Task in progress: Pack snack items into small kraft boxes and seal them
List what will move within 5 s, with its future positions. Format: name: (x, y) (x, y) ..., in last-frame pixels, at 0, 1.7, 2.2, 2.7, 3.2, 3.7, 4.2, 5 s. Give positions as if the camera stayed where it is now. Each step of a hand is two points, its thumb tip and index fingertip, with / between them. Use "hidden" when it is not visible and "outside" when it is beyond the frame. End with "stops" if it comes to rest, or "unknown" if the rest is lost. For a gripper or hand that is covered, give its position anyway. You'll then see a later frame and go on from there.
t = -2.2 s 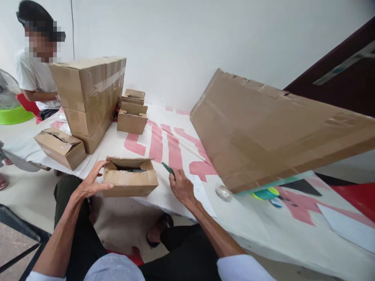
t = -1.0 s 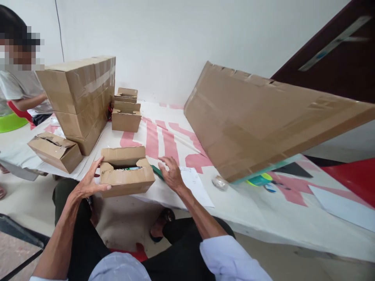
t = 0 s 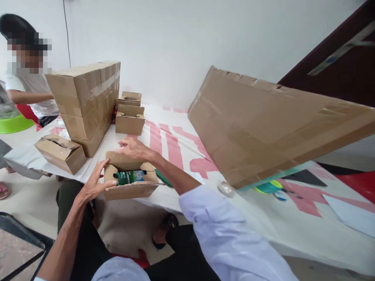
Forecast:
kraft box with notched flaps: (130, 178) hidden (131, 174) (129, 177) (130, 182) (131, 185) (132, 176) (139, 180)
green snack can: (129, 177) (129, 177) (129, 177) (129, 177) (127, 180) (129, 181) (128, 164) (137, 146)
right hand: (116, 152)/(118, 152) (229, 175)/(224, 177) (226, 182)/(219, 181) (187, 169)/(182, 167) (135, 184)/(131, 176) (132, 189)/(126, 176) (134, 178)/(129, 154) (149, 144)/(137, 135)

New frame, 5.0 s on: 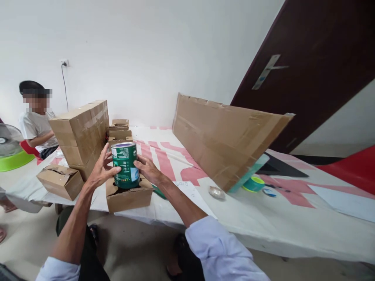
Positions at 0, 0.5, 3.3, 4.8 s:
kraft box with notched flaps: (129, 194) (129, 194) (129, 194) (134, 180)
green snack can: (125, 165) (121, 151) (124, 133) (123, 150)
left hand: (120, 168)/(108, 144) (119, 150)/(107, 133) (120, 144)/(116, 129) (125, 154)/(120, 151)

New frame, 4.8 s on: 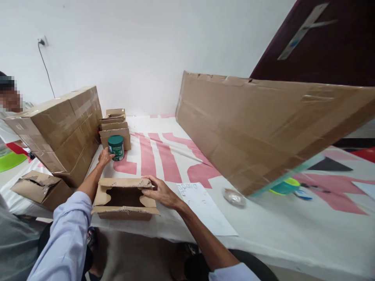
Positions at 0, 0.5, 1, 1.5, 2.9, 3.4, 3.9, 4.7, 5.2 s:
kraft box with notched flaps: (125, 199) (126, 200) (125, 202) (126, 197) (118, 164) (108, 158) (112, 153) (116, 147) (117, 143)
green snack can: (116, 148) (124, 129) stops
left hand: (119, 153)/(113, 149) (103, 204)/(96, 174) (107, 211)/(103, 196) (109, 215)/(107, 195) (100, 172)/(105, 167) (107, 174)/(105, 174) (121, 164)/(119, 169) (129, 157)/(127, 163) (128, 153)/(125, 158)
right hand: (142, 192)/(140, 183) (141, 189)/(142, 180) (141, 191)/(141, 178) (146, 176)/(152, 184) (148, 201)/(147, 192) (144, 195)/(141, 186) (156, 183)/(153, 176) (168, 176)/(166, 171) (166, 185)/(165, 181)

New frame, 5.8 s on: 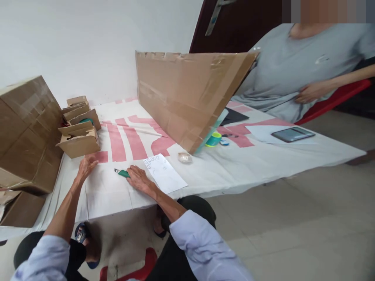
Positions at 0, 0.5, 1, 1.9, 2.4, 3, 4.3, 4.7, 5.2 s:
kraft box with purple contents: (18, 209) (18, 209) (18, 209) (18, 209) (28, 219) (84, 207) (97, 205) (107, 202) (83, 206)
left hand: (98, 161)/(97, 161) (75, 209)/(74, 205) (62, 225)/(62, 219) outside (5, 219)/outside (65, 227)/(58, 207) (81, 236)/(67, 198) (93, 249)/(73, 202) (91, 232)/(70, 195)
right hand: (130, 177)/(128, 176) (130, 179)/(131, 173) (161, 177)/(166, 170) (163, 184)/(165, 174) (161, 181)/(162, 175) (113, 206)/(111, 193) (117, 196)/(119, 185) (128, 189)/(128, 181) (83, 202)/(79, 202)

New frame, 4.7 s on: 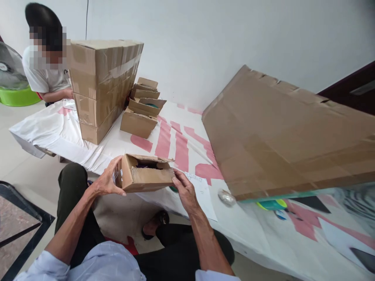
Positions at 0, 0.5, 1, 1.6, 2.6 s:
kraft box with purple contents: (146, 174) (142, 163) (144, 164) stops
left hand: (129, 197)/(123, 156) (134, 186)/(134, 149) (141, 187)/(141, 149) stops
right hand: (173, 177)/(170, 170) (158, 162)/(149, 159) (146, 163)/(144, 166) (147, 161)/(144, 164) (148, 161)/(146, 163)

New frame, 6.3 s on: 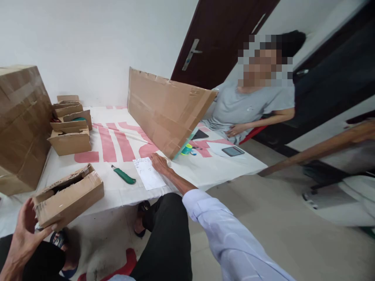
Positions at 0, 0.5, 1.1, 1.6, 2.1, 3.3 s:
kraft box with purple contents: (69, 198) (73, 204) (75, 205) (74, 206) (79, 204) (78, 198)
left hand: (56, 220)/(35, 195) (53, 229)/(43, 203) (60, 235)/(46, 199) (43, 236)/(47, 198) (60, 238)/(46, 196) (61, 214)/(54, 191)
right hand: (148, 156)/(148, 157) (123, 183)/(124, 179) (96, 192)/(92, 182) (97, 201)/(91, 203) (112, 189)/(108, 189) (90, 170)/(89, 169)

